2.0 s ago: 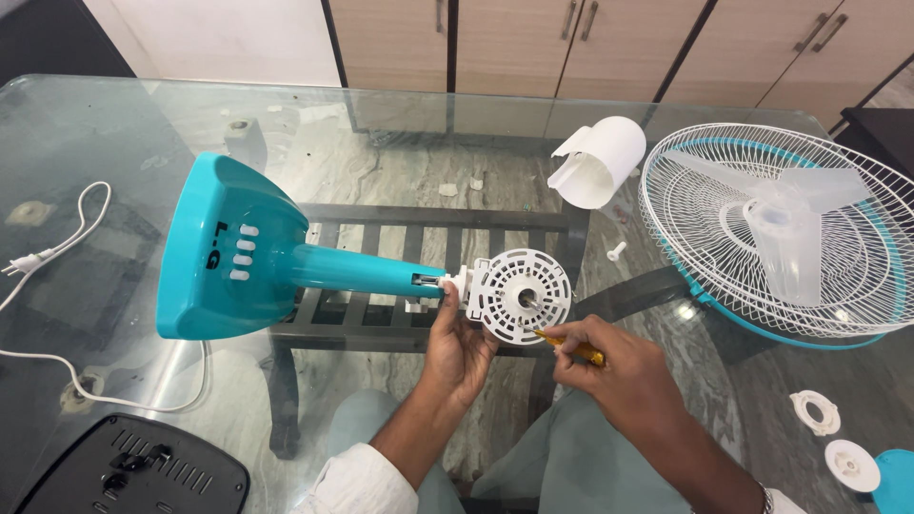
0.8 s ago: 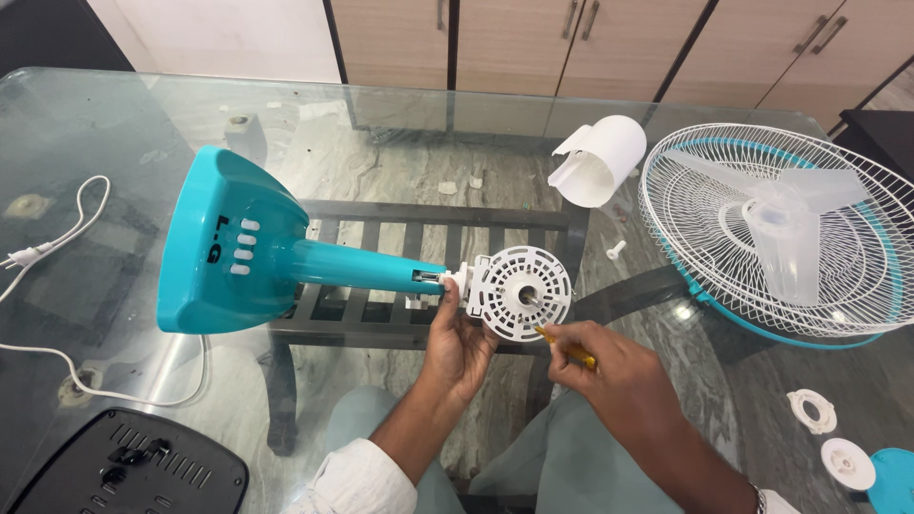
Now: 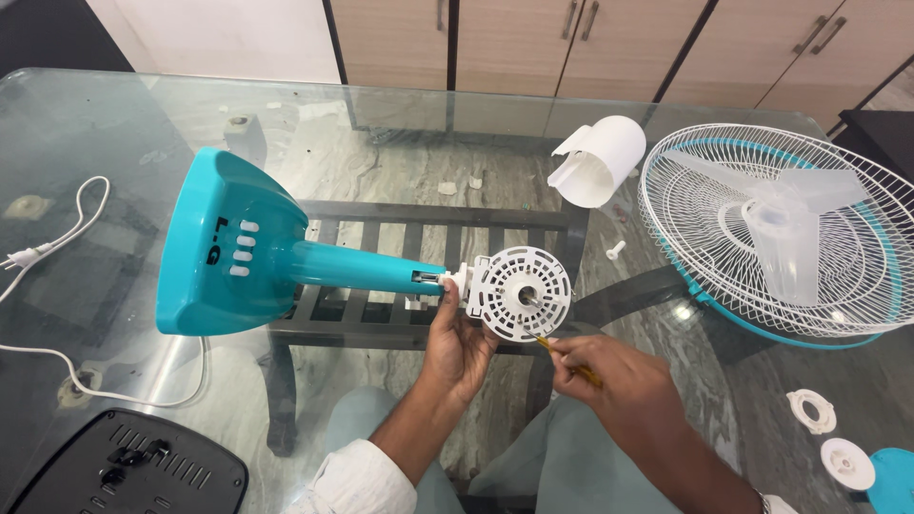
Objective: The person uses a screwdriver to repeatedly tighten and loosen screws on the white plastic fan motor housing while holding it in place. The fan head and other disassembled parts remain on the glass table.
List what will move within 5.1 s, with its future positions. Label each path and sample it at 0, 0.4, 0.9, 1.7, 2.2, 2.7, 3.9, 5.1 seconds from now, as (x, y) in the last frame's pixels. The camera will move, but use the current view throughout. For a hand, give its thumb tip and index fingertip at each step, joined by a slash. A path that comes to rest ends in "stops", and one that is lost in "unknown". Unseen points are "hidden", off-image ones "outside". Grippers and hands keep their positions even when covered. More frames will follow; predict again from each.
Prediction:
yellow-handled screwdriver: (561, 357) (550, 349) (548, 347) (545, 349) (546, 353) (544, 351) (546, 345) (552, 331)
right hand: (553, 365)/(572, 359) (541, 368)/(562, 363) (544, 366)/(563, 364) (537, 368)/(558, 366) (543, 370)/(565, 377) (541, 375)/(560, 376) (546, 374)/(568, 374) (550, 349)/(560, 321)

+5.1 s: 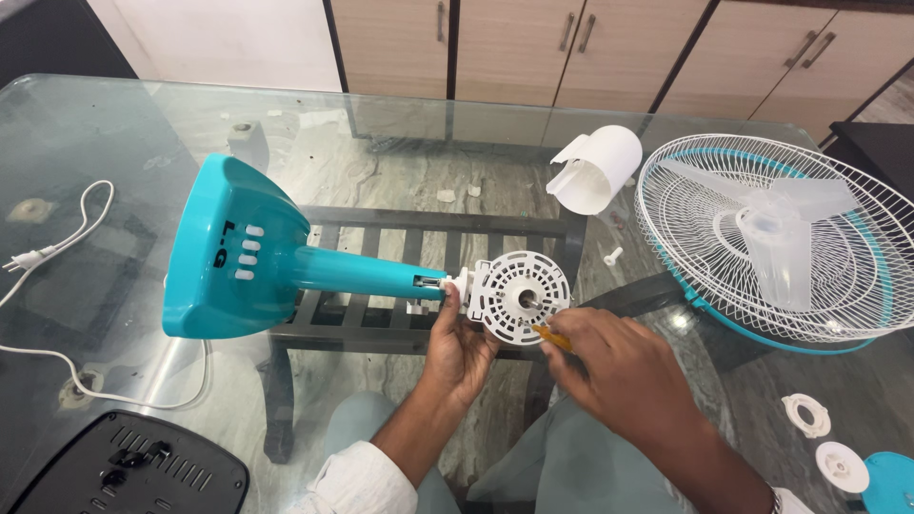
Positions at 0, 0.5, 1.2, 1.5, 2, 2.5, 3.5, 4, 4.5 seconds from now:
yellow-handled screwdriver: (551, 337) (552, 330) (553, 352) (546, 337) (547, 336) (545, 336) (549, 338) (534, 349) (538, 346)
right hand: (549, 354)/(559, 326) (558, 353)/(553, 308) (547, 364)/(550, 339) (560, 368)/(560, 341) (560, 358)/(566, 341) (556, 368)/(553, 345) (555, 355)/(561, 334) (537, 373)/(549, 357) (548, 361)/(552, 353)

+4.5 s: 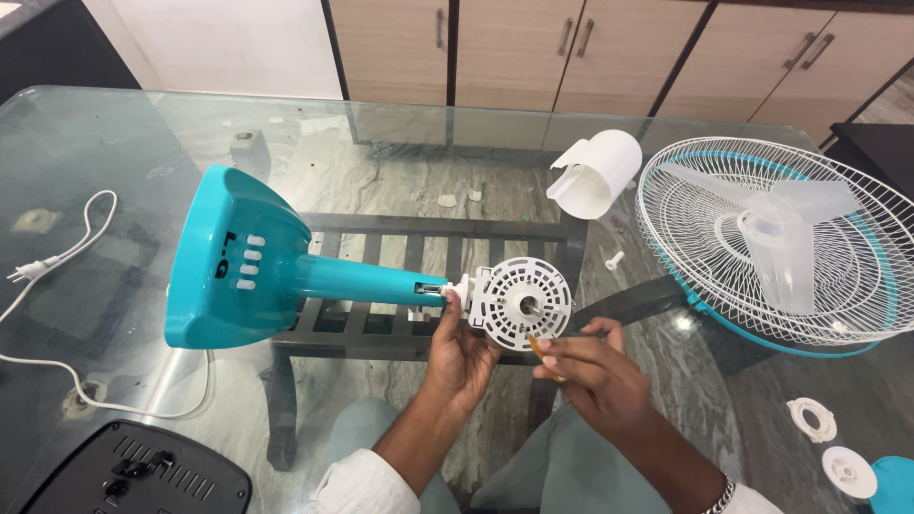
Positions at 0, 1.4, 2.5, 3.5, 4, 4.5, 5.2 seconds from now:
yellow-handled screwdriver: (540, 353) (533, 354) (531, 343) (568, 329) (550, 296) (537, 294) (533, 293)
left hand: (448, 292)/(479, 285) (451, 292)/(484, 287) (448, 292)/(480, 288) (449, 290)/(480, 286) (447, 290)/(465, 272) stops
right hand: (550, 368)/(554, 360) (533, 384)/(534, 376) (546, 382)/(534, 373) (571, 347)/(595, 328) (555, 302)/(572, 275) (540, 302)/(553, 277) (549, 304)/(536, 270)

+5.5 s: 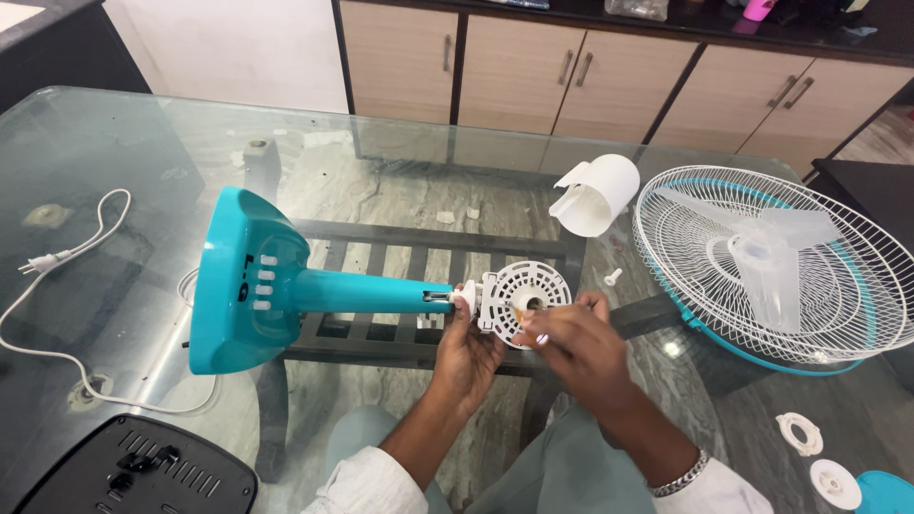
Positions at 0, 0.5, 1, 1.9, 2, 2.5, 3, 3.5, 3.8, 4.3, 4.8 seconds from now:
teal fan stand with white motor housing: (323, 290) (327, 291) (326, 290) (330, 287) (332, 285) (330, 286) (336, 273) (336, 272) (335, 265) (330, 264) (326, 264)
yellow-handled screwdriver: (528, 323) (535, 314) (548, 316) (536, 308) (546, 305) (646, 303) (593, 334) (577, 320) (591, 313) (585, 329) (568, 334)
right hand: (525, 341)/(534, 326) (545, 328)/(542, 310) (535, 321)/(559, 308) (529, 325)/(540, 297) (533, 318)/(548, 292) (617, 306)/(615, 287) (596, 343)/(588, 328) (573, 325)/(567, 313) (585, 315)/(577, 304) (561, 331)/(563, 315) (547, 328)/(553, 315)

